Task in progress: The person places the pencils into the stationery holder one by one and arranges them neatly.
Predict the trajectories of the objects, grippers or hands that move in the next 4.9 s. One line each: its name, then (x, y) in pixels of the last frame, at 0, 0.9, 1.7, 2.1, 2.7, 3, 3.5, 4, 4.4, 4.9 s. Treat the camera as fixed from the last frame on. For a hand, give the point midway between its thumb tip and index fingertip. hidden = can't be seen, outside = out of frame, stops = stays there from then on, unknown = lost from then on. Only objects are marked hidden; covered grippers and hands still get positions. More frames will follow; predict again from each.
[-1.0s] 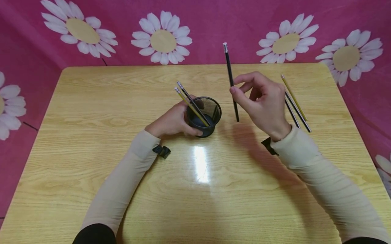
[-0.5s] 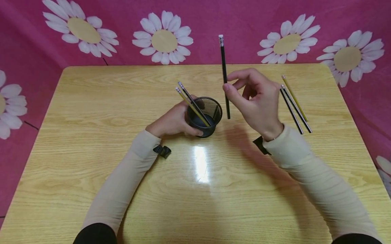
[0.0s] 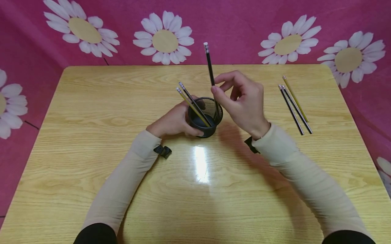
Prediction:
black pencil with silver eraser end: (212, 80) (204, 94) (201, 99) (200, 101) (199, 103) stops
right hand: (217, 86) (208, 96) (205, 101) (203, 103) (203, 104) (205, 103) (230, 98) (253, 102) (270, 105) (284, 103)

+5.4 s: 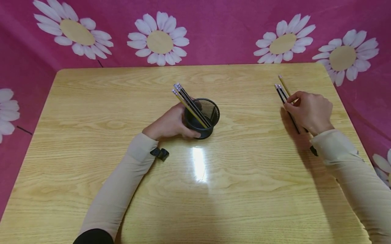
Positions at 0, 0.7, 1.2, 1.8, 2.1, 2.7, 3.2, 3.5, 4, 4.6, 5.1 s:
plain dark blue pencil: (287, 109) (287, 109) (288, 108) (286, 106) (282, 102) (282, 99) (281, 97) (279, 95) (274, 92) (268, 86) (258, 83)
right hand: (286, 104) (286, 107) (287, 107) (284, 105) (282, 102) (282, 99) (281, 97) (279, 95) (273, 92) (269, 88) (258, 87)

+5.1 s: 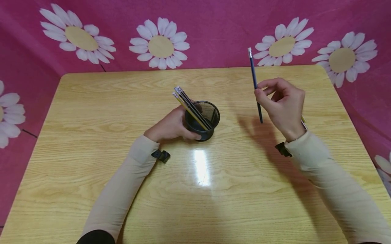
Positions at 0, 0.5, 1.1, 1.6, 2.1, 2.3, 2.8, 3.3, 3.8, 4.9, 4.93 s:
plain dark blue pencil: (256, 85) (247, 83) (242, 81) (235, 80) (223, 78) (218, 77) (207, 79) (203, 89) (199, 97) (193, 105) (192, 105)
right hand: (257, 89) (249, 87) (245, 87) (238, 86) (227, 85) (222, 85) (212, 88) (208, 97) (205, 104) (199, 110) (199, 110)

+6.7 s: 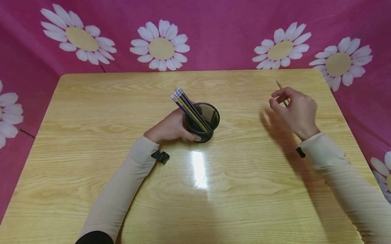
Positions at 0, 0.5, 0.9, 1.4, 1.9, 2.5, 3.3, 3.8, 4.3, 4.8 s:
blue pencil with white markings: (290, 113) (290, 113) (290, 113) (292, 112) (292, 113) (292, 113) (290, 109) (288, 108) (282, 105) (274, 103)
right hand: (272, 98) (283, 98) (287, 105) (288, 110) (289, 111) (288, 111) (287, 109) (288, 107) (282, 104) (274, 102)

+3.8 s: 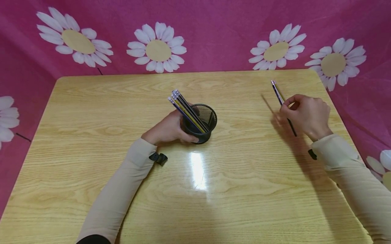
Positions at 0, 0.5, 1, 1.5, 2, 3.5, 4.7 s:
blue pencil with white markings: (284, 108) (278, 105) (270, 104) (262, 102) (253, 98) (224, 86) (200, 102)
right hand: (284, 107) (278, 104) (270, 103) (263, 102) (255, 99) (227, 92) (205, 106)

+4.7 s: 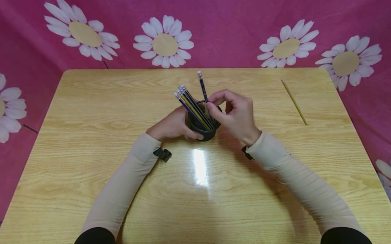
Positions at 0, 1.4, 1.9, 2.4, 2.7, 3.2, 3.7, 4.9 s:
blue pencil with white markings: (206, 98) (196, 109) stops
right hand: (211, 103) (206, 109) (235, 99) (270, 96) (279, 94) (290, 93) (295, 97) (293, 100)

